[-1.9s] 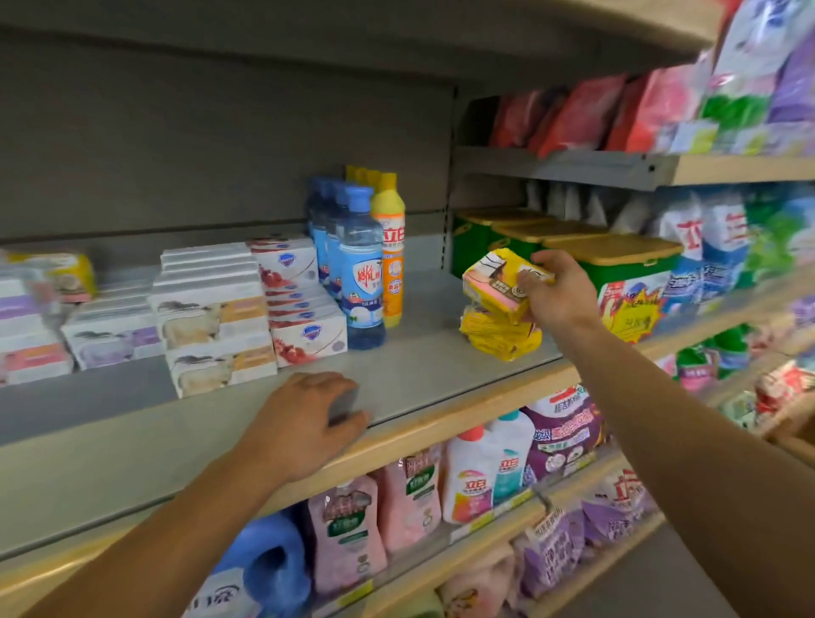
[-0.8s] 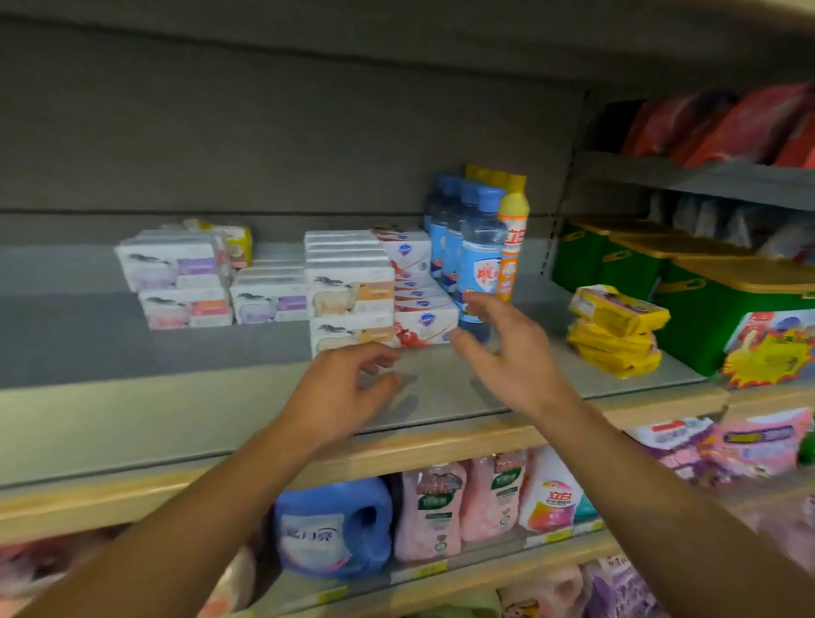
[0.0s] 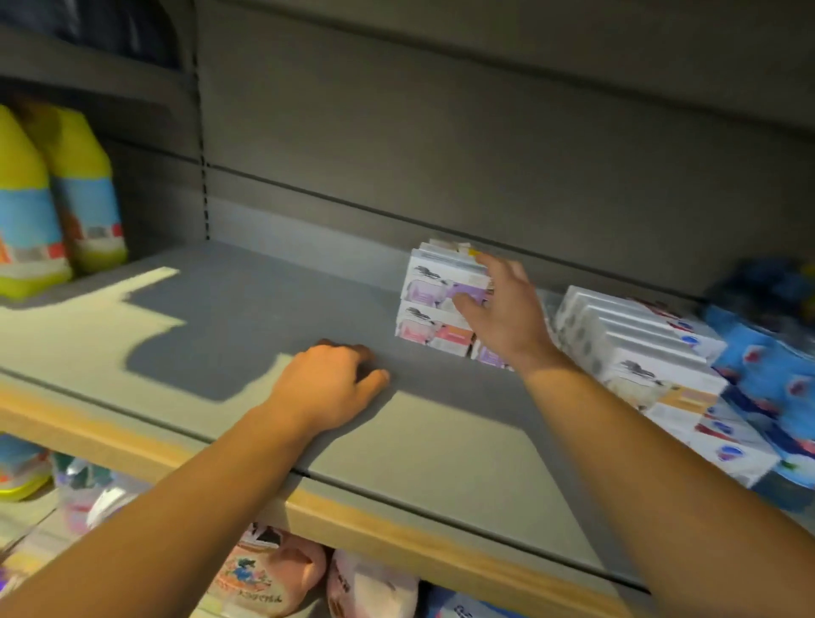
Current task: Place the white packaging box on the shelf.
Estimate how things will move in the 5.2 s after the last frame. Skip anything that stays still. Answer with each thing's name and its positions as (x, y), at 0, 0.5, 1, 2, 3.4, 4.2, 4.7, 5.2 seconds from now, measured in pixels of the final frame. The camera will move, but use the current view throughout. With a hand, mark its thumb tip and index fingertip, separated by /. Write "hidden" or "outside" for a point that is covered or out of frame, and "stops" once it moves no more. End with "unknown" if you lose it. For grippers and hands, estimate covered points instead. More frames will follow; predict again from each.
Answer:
white and purple soap box: (443, 284) (435, 295) (408, 382) (443, 372) (541, 371) (535, 367) stops
white and pink soap box: (434, 330) (434, 330) (434, 330) (434, 330) (434, 330) (434, 330) (434, 330) (418, 327)
left hand: (383, 371)/(368, 374) (374, 346)/(363, 326) (385, 345)/(387, 358) (401, 369)/(413, 322) (508, 358)/(520, 328) (377, 382)/(373, 364) (376, 382)/(361, 376) (373, 380)/(361, 370)
right hand: (458, 297)/(476, 259) (454, 311)/(463, 274) (421, 416)/(440, 343) (453, 389)/(471, 339) (548, 480)/(559, 444) (507, 453)/(512, 419) (444, 330)/(454, 301) (430, 337)/(440, 298)

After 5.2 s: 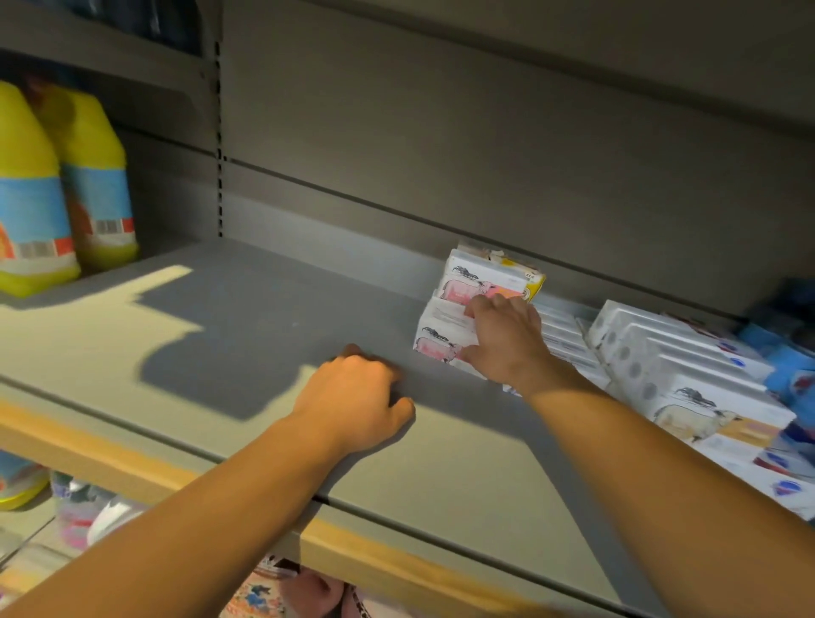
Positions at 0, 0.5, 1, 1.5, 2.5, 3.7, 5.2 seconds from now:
white and pink soap box: (446, 338) (463, 399) (460, 420) (479, 421) (514, 416) (542, 400) (614, 423)
white and pink soap box: (481, 282) (481, 282) (481, 282) (481, 282) (481, 282) (481, 282) (457, 351)
left hand: (405, 397)/(390, 384) (442, 393)/(445, 356) (436, 365)/(430, 387) (433, 378)/(440, 395) (471, 417)/(470, 370) (442, 419)/(411, 420) (435, 383)/(420, 309)
right hand: (460, 349)/(470, 309) (479, 398)/(470, 349) (479, 444)/(502, 386) (507, 428)/(514, 382) (497, 432)/(518, 380) (569, 414)/(544, 359) (470, 375)/(474, 318)

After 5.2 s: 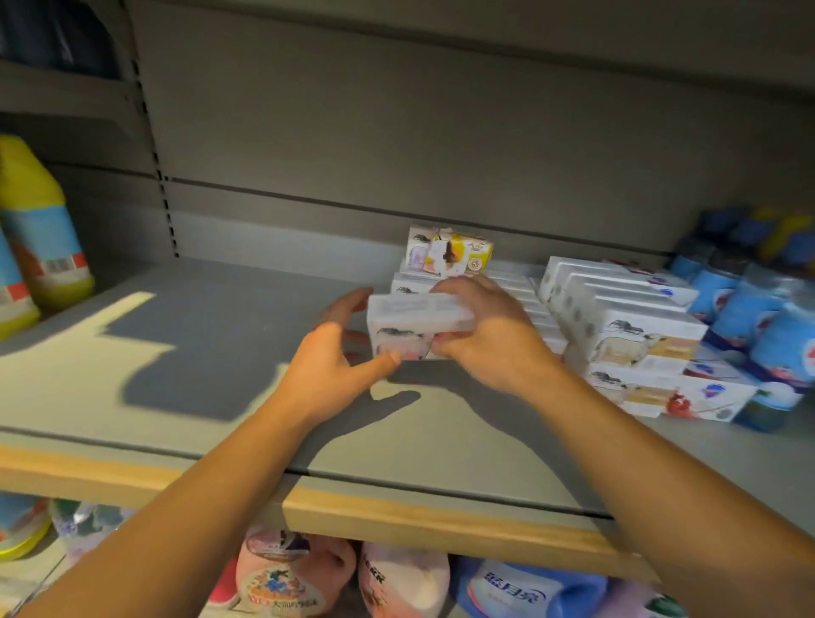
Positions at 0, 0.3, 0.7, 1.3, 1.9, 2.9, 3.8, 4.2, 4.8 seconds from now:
white and pink soap box: (418, 325) (421, 363) (411, 364) (422, 366) (444, 366) (510, 369) (524, 371) stops
yellow and white soap packet: (457, 255) (457, 255) (457, 255) (457, 255) (457, 255) (457, 255) (457, 255) (453, 256) (427, 347)
left hand: (400, 356)/(377, 293) (398, 369)/(394, 337) (386, 336)/(385, 335) (390, 352)/(390, 332) (423, 378)/(422, 325) (425, 409)/(400, 397) (374, 349)/(381, 340) (380, 351)/(377, 334) (406, 360)/(397, 327)
right hand: (431, 343)/(427, 292) (430, 391)/(446, 321) (423, 400)/(444, 328) (452, 361)/(455, 330) (441, 385)/(453, 332) (530, 384)/(498, 336) (460, 283)/(471, 248) (464, 268)/(474, 250) (441, 364)/(435, 317)

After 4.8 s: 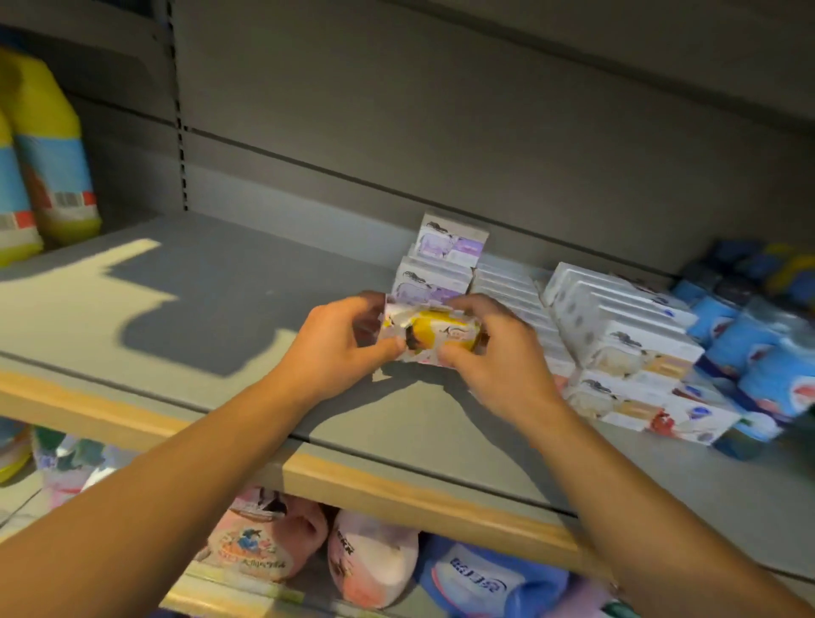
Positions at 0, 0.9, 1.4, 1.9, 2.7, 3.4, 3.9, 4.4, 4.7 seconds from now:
yellow and white soap packet: (430, 331) (546, 398) outside outside stops
white and purple soap box: (429, 283) (429, 283) (429, 283) (429, 283) (429, 283) (424, 289) (400, 296) (414, 359) (419, 363)
left hand: (407, 342)/(403, 309) (529, 393)/(522, 382) (754, 561)/(695, 491) (771, 568)/(695, 494) (448, 380)/(446, 363) (365, 331)/(364, 315) (373, 309)/(348, 265) (388, 325)/(391, 342) (395, 319)/(393, 353)
right hand: (441, 350)/(442, 304) (583, 407)/(591, 382) outside outside (598, 401)/(600, 368) (426, 295)/(439, 265) (415, 300)/(409, 269) (423, 412)/(453, 319) (446, 388)/(455, 340)

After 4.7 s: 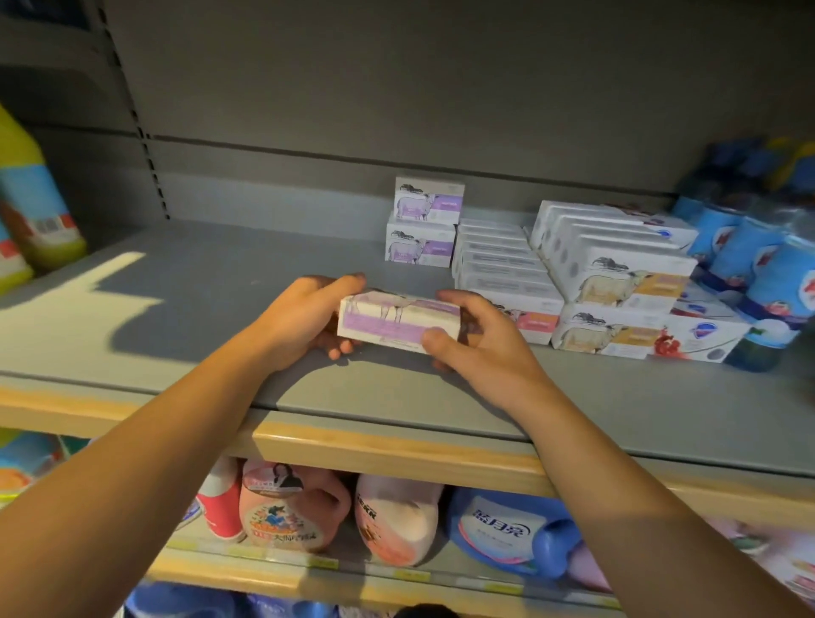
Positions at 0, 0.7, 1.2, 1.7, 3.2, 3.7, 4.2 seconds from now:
white and purple soap box: (399, 322) (432, 304) (431, 318) (492, 205) stops
white and purple soap box: (428, 201) (428, 201) (428, 201) (428, 201) (419, 196) (421, 285) (452, 341)
left hand: (367, 282)/(374, 318) (394, 302)/(394, 253) (413, 321)/(413, 270) (381, 293)/(373, 268) (372, 290)/(361, 296) (404, 291)/(398, 246) (415, 300)/(425, 334)
right hand: (422, 340)/(431, 293) (443, 325)/(453, 275) (428, 336)/(444, 285) (497, 214)/(508, 178) (432, 204)/(438, 170) (430, 284)/(428, 246) (476, 353)/(489, 315)

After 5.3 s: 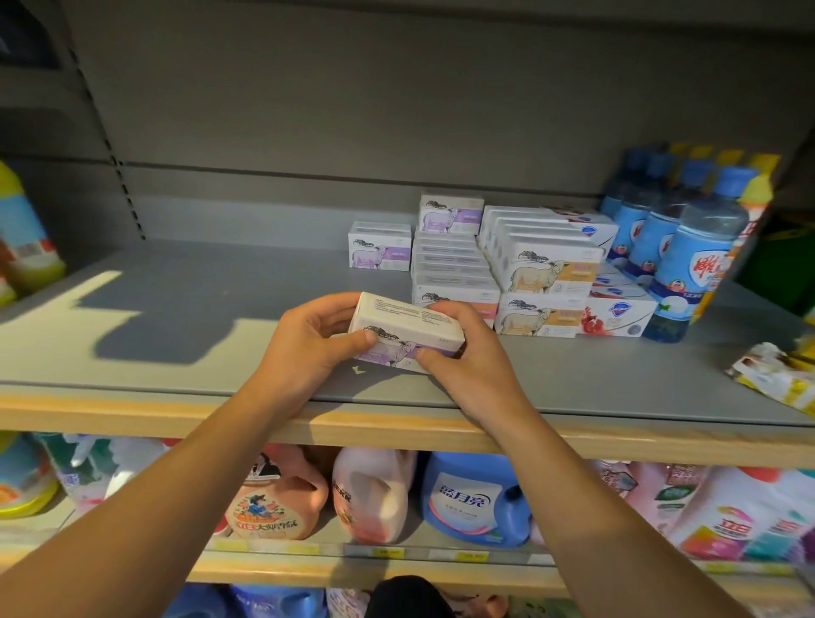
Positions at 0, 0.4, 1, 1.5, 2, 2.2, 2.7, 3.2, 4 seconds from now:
white and purple soap box: (406, 334) (396, 297) (441, 191) (434, 215) (428, 216) (429, 216) (446, 219) stops
white and purple soap box: (379, 248) (379, 248) (379, 248) (379, 248) (379, 248) (379, 248) (370, 250) (347, 252) (413, 317)
left hand: (375, 338)/(380, 299) (382, 306)/(382, 266) (364, 305)/(355, 295) (369, 310)/(363, 288) (369, 308)/(363, 284) (369, 308)/(363, 284) (342, 273)/(338, 260) (337, 260)/(318, 225) (386, 300)/(392, 308)
right hand: (415, 351)/(426, 309) (401, 307)/(400, 260) (457, 194)/(457, 170) (440, 231)/(441, 200) (436, 227)/(436, 199) (437, 229)/(434, 193) (376, 253)/(379, 227) (360, 256)/(351, 227) (425, 359)/(451, 265)

